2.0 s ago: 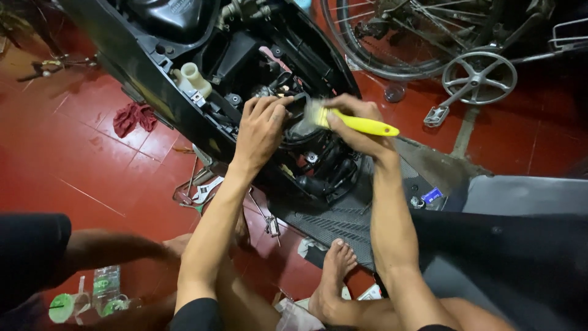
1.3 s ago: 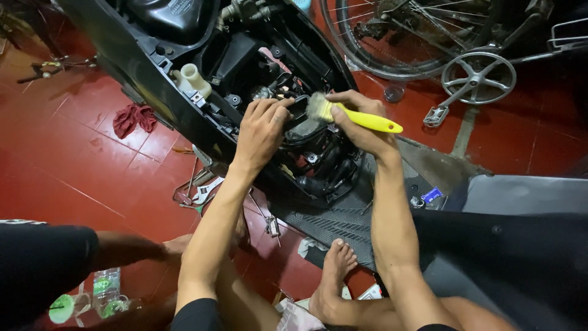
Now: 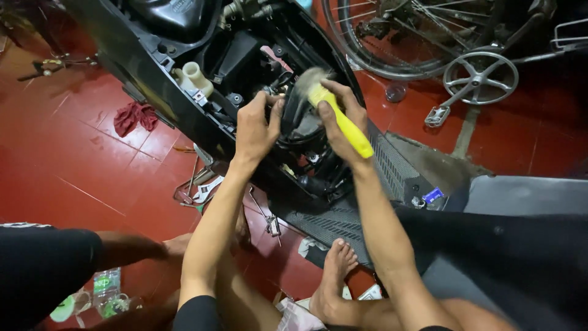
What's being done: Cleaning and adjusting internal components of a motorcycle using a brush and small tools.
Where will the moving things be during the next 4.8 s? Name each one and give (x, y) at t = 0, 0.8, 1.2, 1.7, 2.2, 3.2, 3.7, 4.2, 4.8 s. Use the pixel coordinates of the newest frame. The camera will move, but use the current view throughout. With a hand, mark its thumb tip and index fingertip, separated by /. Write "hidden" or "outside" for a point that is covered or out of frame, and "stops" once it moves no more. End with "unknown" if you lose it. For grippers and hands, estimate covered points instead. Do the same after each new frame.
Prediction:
yellow-handled paintbrush: (339, 115) (327, 134) (339, 122) (343, 123) (352, 123) (345, 112) (346, 111) (347, 105) (345, 110)
small black box component: (294, 109) (293, 101) (293, 110) (299, 107) (298, 116) (297, 116) (297, 114) (300, 114) (301, 122)
left hand: (282, 100)/(279, 105) (287, 101)/(277, 108) (290, 109)/(282, 112) (296, 110)/(286, 108) (296, 113)/(288, 110) (294, 111)/(286, 112) (296, 114)/(287, 114) (295, 111)/(288, 112) (297, 108)/(295, 107)
right hand: (321, 101)/(323, 81) (302, 126)/(306, 115) (310, 114)/(312, 103) (311, 121)/(310, 112) (320, 123)/(318, 117) (324, 96)/(323, 93) (320, 101)/(318, 98) (327, 85)/(333, 77) (317, 98)/(328, 83)

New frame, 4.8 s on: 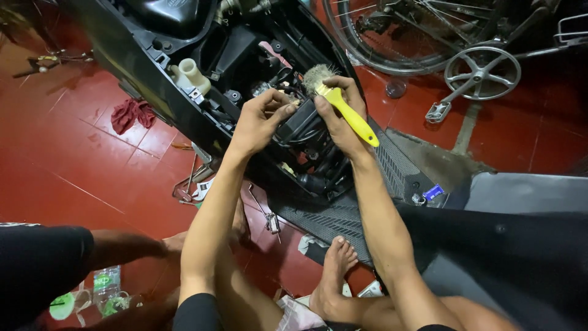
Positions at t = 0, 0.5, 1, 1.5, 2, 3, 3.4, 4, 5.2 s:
yellow-handled paintbrush: (344, 109) (339, 133) (327, 131) (332, 121) (288, 106) (242, 50) (226, 48) (220, 44) (221, 45)
small black box component: (300, 120) (294, 116) (288, 117) (294, 117) (275, 87) (236, 48) (224, 47) (213, 49) (210, 47)
left hand: (295, 106)/(293, 105) (291, 104)/(283, 112) (285, 107)/(281, 112) (285, 104)/(280, 112) (262, 79)/(258, 89) (191, 46)/(190, 35) (186, 52)/(185, 40) (215, 78)/(191, 50) (206, 70)/(197, 51)
right hand: (315, 96)/(326, 80) (307, 125)/(303, 129) (299, 124)/(298, 120) (307, 100)/(303, 99) (282, 91)/(286, 67) (247, 43)/(252, 31) (234, 43)/(245, 30) (222, 41)/(237, 26) (218, 39)/(234, 28)

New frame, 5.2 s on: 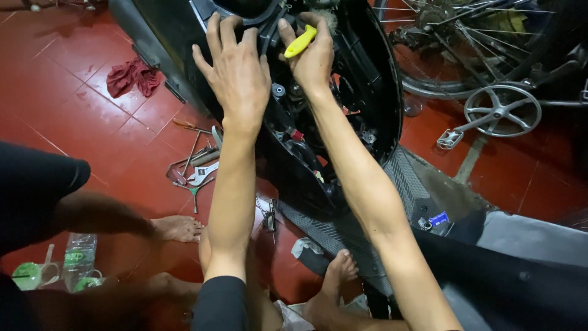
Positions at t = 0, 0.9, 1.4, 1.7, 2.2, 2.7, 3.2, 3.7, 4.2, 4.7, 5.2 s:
yellow-handled paintbrush: (305, 39) (347, 61) (417, 155) (391, 193) (405, 185) stops
small black box component: (270, 33) (304, 35) (297, 38) (294, 42) (291, 37) (288, 42) (287, 34) stops
Y-shaped socket wrench: hidden hidden (382, 215) (382, 215) (383, 215) (383, 215) (355, 118) (336, 97) (342, 91) (325, 103) (327, 56)
left hand: (259, 57)/(256, 34) (266, 43)/(274, 21) (261, 52)/(266, 18) (265, 59)/(270, 22) (263, 57)/(266, 28) (273, 44)/(261, 28) (271, 40)/(258, 28) (270, 41)/(258, 29) (271, 41)/(260, 29) stops
right hand: (283, 27)/(298, 17) (308, 53)/(314, 41) (418, 171)/(420, 170) (385, 194)/(392, 184) (380, 204)/(385, 199) (381, 215)/(383, 225) (350, 113)/(332, 95) (337, 82)/(315, 65) (349, 72)/(332, 51) (329, 72)/(333, 75) (310, 57)/(331, 37)

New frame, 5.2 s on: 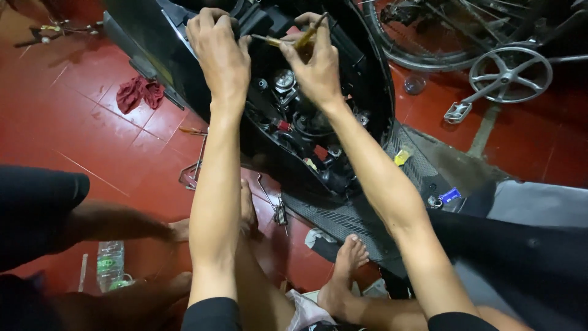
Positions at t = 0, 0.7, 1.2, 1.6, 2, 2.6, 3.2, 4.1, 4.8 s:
small black box component: (255, 23) (255, 25) (253, 23) (254, 23) (253, 24) (255, 26) (252, 25) (254, 24) (272, 25)
Y-shaped socket wrench: (298, 42) (286, 43) (285, 44) (284, 44) (283, 46) (287, 48) (283, 45) (285, 36) (293, 40)
left hand: (247, 35)/(234, 23) (245, 40)/(234, 30) (245, 37)/(235, 28) (247, 37)/(234, 27) (248, 38)/(235, 29) (248, 37)/(237, 29) (223, 59)/(223, 28) (242, 53)/(235, 34) (255, 31)/(263, 29)
right hand: (281, 46)/(296, 23) (269, 46)/(278, 39) (270, 47)/(276, 41) (268, 45)/(276, 39) (268, 48)/(276, 42) (268, 48)/(270, 43) (269, 47)/(266, 38) (269, 39)/(273, 34) (284, 25)/(279, 42)

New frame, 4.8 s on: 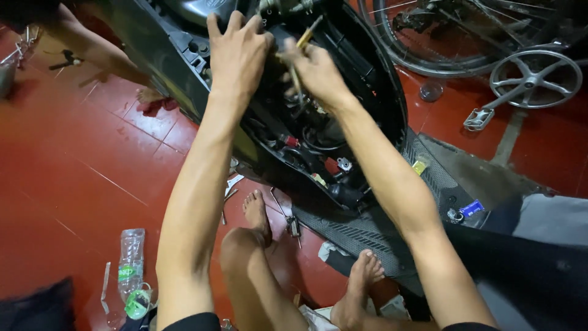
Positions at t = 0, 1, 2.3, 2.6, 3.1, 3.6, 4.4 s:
Y-shaped socket wrench: (295, 55) (291, 65) (280, 59) (282, 58) stops
left hand: (258, 47)/(267, 46) (262, 47)/(266, 49) (262, 48)/(266, 46) (264, 47)/(268, 46) (265, 51)/(262, 51) (263, 53)/(268, 51) (248, 55)/(263, 13)
right hand: (285, 42)/(282, 58) (290, 69)/(291, 57) (290, 61)/(284, 44) (277, 54)/(288, 85) (285, 67)/(286, 61) (294, 77)/(286, 49) (285, 44)/(280, 74)

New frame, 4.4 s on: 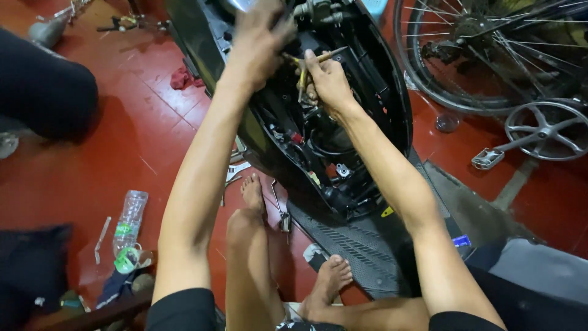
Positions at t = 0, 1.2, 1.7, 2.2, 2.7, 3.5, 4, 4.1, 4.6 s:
left hand: (274, 53)/(293, 19) (288, 57)/(298, 41) (282, 57)/(299, 38) (282, 53)/(293, 54) (281, 55)/(295, 55) (298, 56)/(293, 56) (293, 57)/(294, 54) stops
right hand: (307, 50)/(298, 76) (309, 75)/(309, 49) (305, 60)/(299, 86) (309, 66)/(310, 52) (309, 63)/(316, 53) (310, 61)/(308, 51) (317, 66)/(303, 55) (311, 60)/(304, 52) (303, 59)/(316, 82)

